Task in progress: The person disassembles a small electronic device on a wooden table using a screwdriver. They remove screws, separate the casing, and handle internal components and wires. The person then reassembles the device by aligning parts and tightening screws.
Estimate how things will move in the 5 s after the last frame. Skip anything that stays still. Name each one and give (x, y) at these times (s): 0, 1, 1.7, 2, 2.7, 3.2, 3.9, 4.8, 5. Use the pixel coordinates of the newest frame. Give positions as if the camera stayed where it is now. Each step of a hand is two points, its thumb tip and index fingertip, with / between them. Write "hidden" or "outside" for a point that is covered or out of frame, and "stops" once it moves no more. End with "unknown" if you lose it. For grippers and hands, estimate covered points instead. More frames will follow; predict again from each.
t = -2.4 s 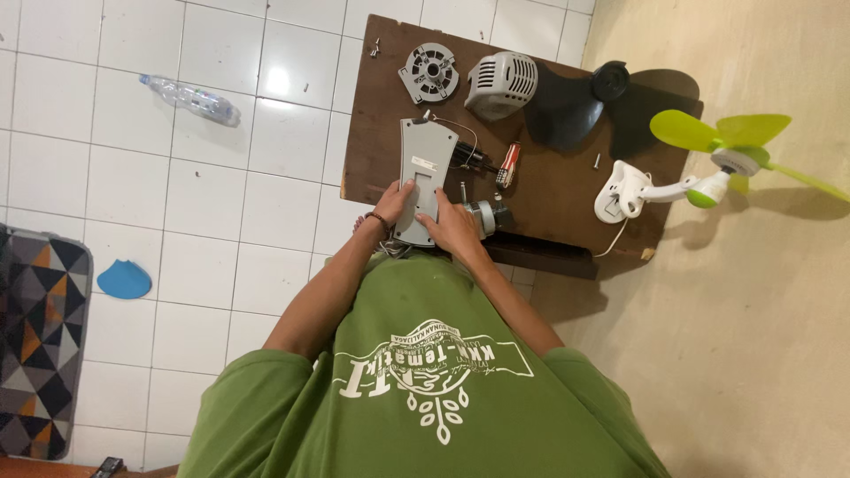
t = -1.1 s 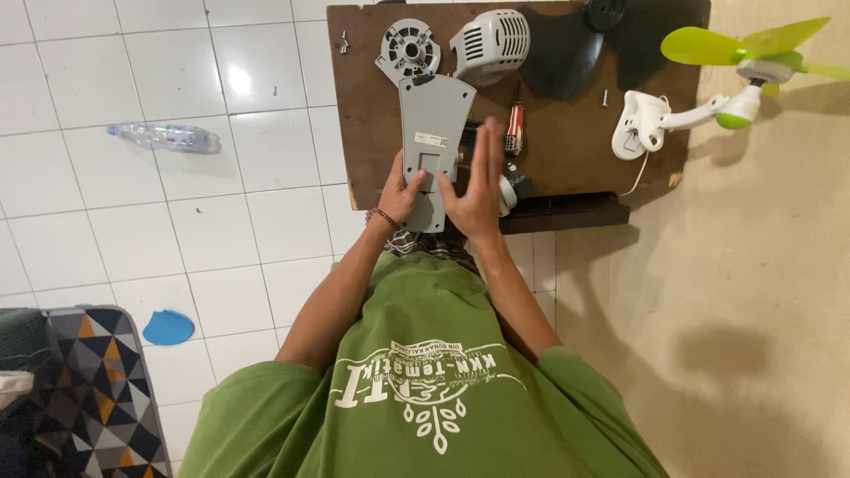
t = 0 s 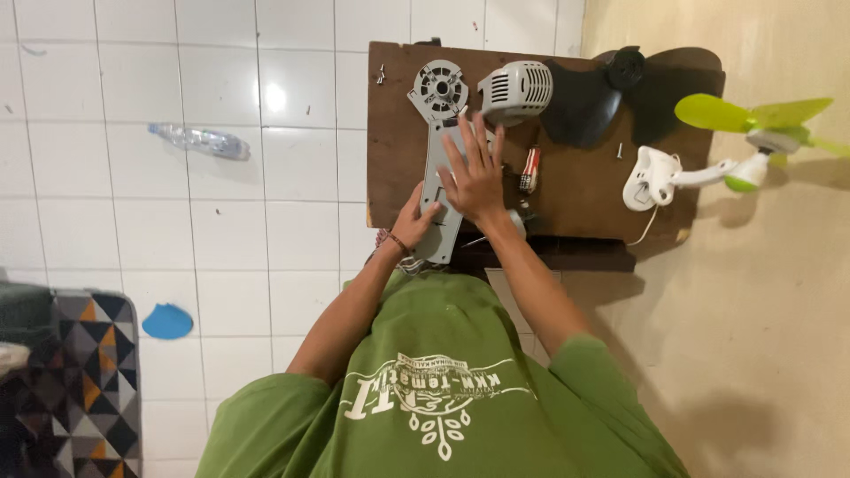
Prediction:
grey fan base with attached motor: (449, 190) (460, 220) (466, 218) (458, 211) (452, 212) (454, 212) (452, 211) (464, 214) (474, 220)
small metal screw: (382, 68) hidden (386, 78) (404, 59) (446, 152) (444, 156) (446, 152) hidden hidden
left hand: (438, 203)/(426, 176) (466, 226)/(450, 199) (468, 227)/(451, 198) (452, 229)/(435, 200) (448, 226)/(430, 202) (449, 227)/(432, 203) (450, 227)/(434, 203) (460, 229)/(439, 205) (467, 237)/(454, 211)
right hand: (439, 164)/(446, 136) (394, 87)/(388, 91) (394, 81)/(395, 84) (411, 62)/(411, 61) (452, 154)/(449, 149) (451, 160)/(445, 155) (449, 157)/(449, 151) (413, 105)/(401, 92) (389, 86)/(382, 73)

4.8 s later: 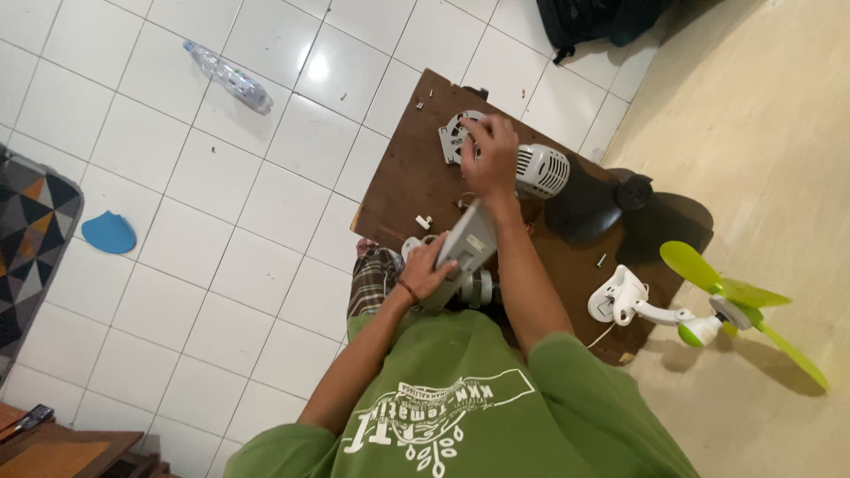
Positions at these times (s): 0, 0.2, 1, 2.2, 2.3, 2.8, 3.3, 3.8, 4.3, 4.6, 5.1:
grey fan base with attached motor: (465, 252) (472, 262) (463, 266) (456, 232) (456, 233) (454, 229) (455, 230) (453, 231) (447, 233) (442, 231) (425, 220)
screwdriver with red, white and black handle: (527, 248) (527, 248) (527, 248) (527, 248) (527, 248) (527, 248) (527, 248) (527, 248) (530, 253) (538, 256) (528, 271)
small metal screw: (430, 93) (430, 93) hidden (464, 264) (463, 264) (459, 265) (463, 260) (465, 263) (461, 272) stops
left hand: (456, 264)/(445, 234) (459, 274)/(457, 245) (461, 268)/(457, 236) (446, 244)/(443, 218) (447, 244)/(443, 218) (444, 243)/(439, 218) (446, 244)/(439, 219) (444, 246)/(437, 221) (438, 248)/(427, 222) (433, 244)/(423, 219) (414, 232)/(407, 210)
right hand: (470, 142)/(466, 126) (451, 112)/(450, 97) (447, 102)/(445, 104) (469, 255)/(467, 252) (468, 256)/(466, 252) (463, 258)/(461, 255) (465, 250)/(466, 247) (464, 255)/(464, 249) (518, 259)/(546, 242) (534, 261)/(544, 250) (522, 273)/(540, 260)

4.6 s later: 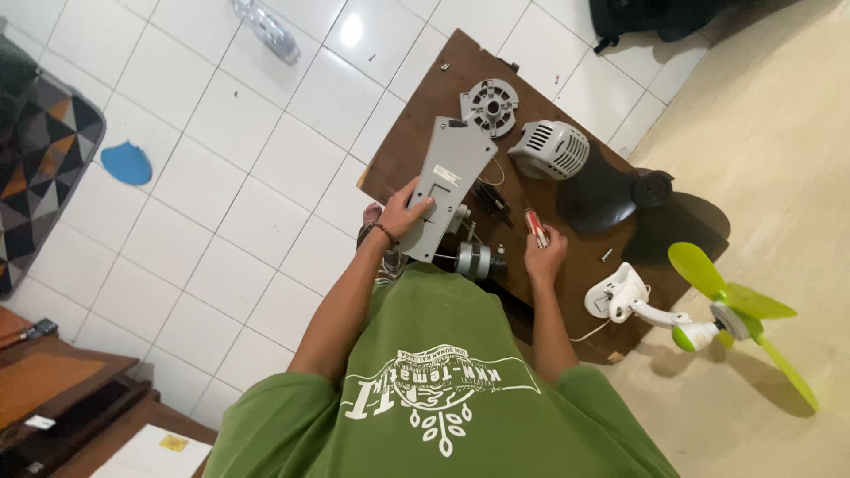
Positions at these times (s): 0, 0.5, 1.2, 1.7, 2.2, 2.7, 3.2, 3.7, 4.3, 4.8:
grey fan base with attached motor: (441, 187) (425, 174) (446, 173) (446, 174) (448, 176) (454, 180) (455, 188) stops
screwdriver with red, white and black handle: (535, 227) (520, 230) (474, 223) (473, 224) (472, 225) (475, 214) (476, 225) (476, 242) stops
small metal screw: (452, 207) (452, 207) (456, 191) (455, 192) (454, 197) (454, 207) (454, 224) (458, 238) (457, 244) (463, 244)
left hand: (430, 198)/(423, 174) (413, 185)/(408, 163) (436, 183)/(439, 168) (436, 182)/(436, 168) (437, 186)/(438, 169) (440, 190)/(440, 170) (442, 198)/(443, 175) stops
right hand: (531, 232)/(542, 223) (514, 233)/(534, 222) (464, 229)/(487, 221) (462, 230)/(485, 221) (460, 230)/(482, 219) (466, 214)/(488, 206) (467, 221)/(493, 209) (468, 243)/(502, 227) (471, 243)/(504, 228) (465, 248)/(498, 228)

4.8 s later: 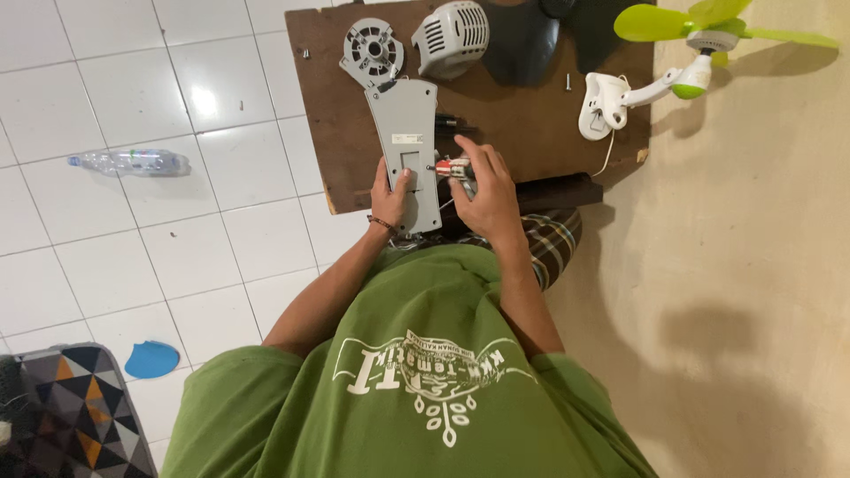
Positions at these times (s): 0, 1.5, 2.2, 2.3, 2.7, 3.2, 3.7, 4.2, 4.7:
right hand: (451, 179)/(459, 138) (444, 166)/(475, 158) (449, 180)/(458, 153) (454, 179)/(451, 156) (440, 178)/(449, 154) (438, 183)/(458, 157) (456, 183)/(459, 154) (446, 180)/(454, 152) (446, 182)/(459, 147)

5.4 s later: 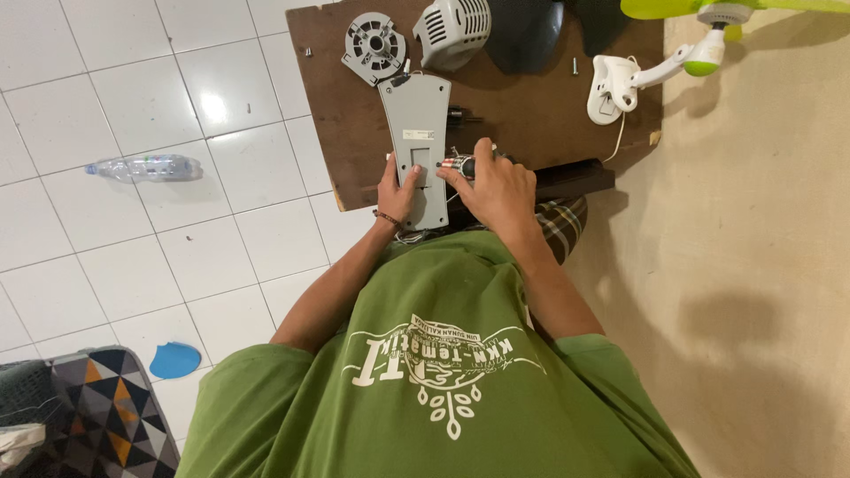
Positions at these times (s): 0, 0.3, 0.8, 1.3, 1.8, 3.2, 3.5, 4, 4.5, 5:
grey fan base with attached motor: (420, 150) (420, 153) (425, 155) (428, 157) (425, 156) (434, 162) stops
screwdriver with red, white and black handle: (460, 163) (460, 170) (456, 165) (462, 168) (463, 172) (466, 183) (469, 181) (475, 184) (470, 181) (476, 185)
small metal screw: (438, 165) (439, 167) (442, 169) (444, 172) (441, 170) (450, 179) stops
left hand: (417, 168)/(404, 150) (417, 169)/(404, 151) (422, 173)/(407, 151) (424, 174)/(407, 151) (421, 174)/(403, 151) (429, 178)/(415, 157) (430, 179)/(416, 158) stops
right hand: (444, 175)/(475, 158) (453, 189)/(459, 157) (451, 185)/(467, 155) (449, 177)/(471, 155) (459, 181)/(474, 157) (464, 197)/(482, 185) (479, 197)/(480, 169) (480, 203)/(484, 164) (468, 191)/(483, 167) (469, 200)/(498, 191)

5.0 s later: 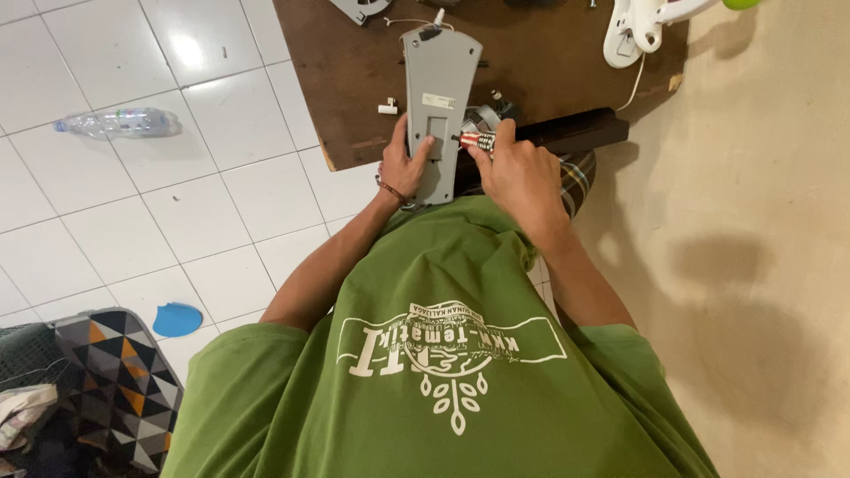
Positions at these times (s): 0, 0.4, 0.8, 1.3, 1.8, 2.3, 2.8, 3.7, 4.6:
grey fan base with attached motor: (437, 117) (431, 114) (439, 123) (443, 124) (443, 126) (445, 126) (445, 126) (439, 134) (433, 130)
screwdriver with red, white and black handle: (478, 139) (470, 142) (469, 154) (502, 84) (472, 72) (472, 66) (475, 68) (458, 78) (446, 67)
small metal screw: (414, 44) (414, 44) (414, 44) (414, 44) (442, 44) (431, 38) (433, 38) (419, 47) (396, 53)
right hand: (470, 157)/(503, 146) (473, 166)/(488, 142) (465, 166)/(487, 154) (498, 100)/(517, 88) (470, 88)/(490, 65) (470, 82)/(489, 61) (471, 84)/(492, 65) (462, 93)/(474, 63) (451, 88)/(466, 52)

